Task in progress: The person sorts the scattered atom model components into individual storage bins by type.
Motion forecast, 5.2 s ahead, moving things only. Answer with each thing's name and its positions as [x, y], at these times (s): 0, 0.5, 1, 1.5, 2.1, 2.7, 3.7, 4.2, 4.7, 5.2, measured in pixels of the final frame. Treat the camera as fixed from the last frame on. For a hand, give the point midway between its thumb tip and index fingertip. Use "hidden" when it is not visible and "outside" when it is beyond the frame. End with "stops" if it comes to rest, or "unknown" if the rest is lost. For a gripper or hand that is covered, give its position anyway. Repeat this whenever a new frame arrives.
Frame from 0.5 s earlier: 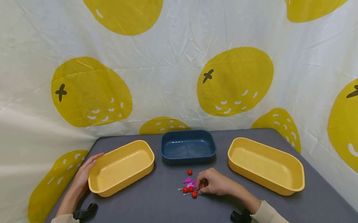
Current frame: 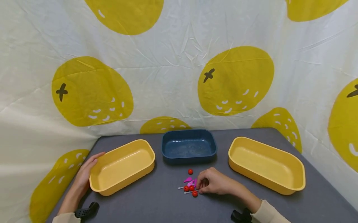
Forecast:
thin white bond stick: [191, 192] [191, 192] [191, 190] [191, 186] [192, 185] [191, 185] [185, 179] [179, 175] [173, 170] [164, 165]
right hand: [202, 193] [202, 192] [201, 190] [201, 187] [201, 185] [201, 184] [195, 178] [189, 174] [182, 170] [174, 164]

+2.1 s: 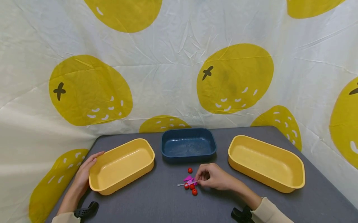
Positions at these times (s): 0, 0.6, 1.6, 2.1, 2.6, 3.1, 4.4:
thin white bond stick: [191, 183] [190, 183] [184, 177] [178, 173] [171, 169] [162, 164] [138, 154]
right hand: [201, 184] [200, 183] [194, 177] [188, 173] [181, 168] [173, 163] [147, 153]

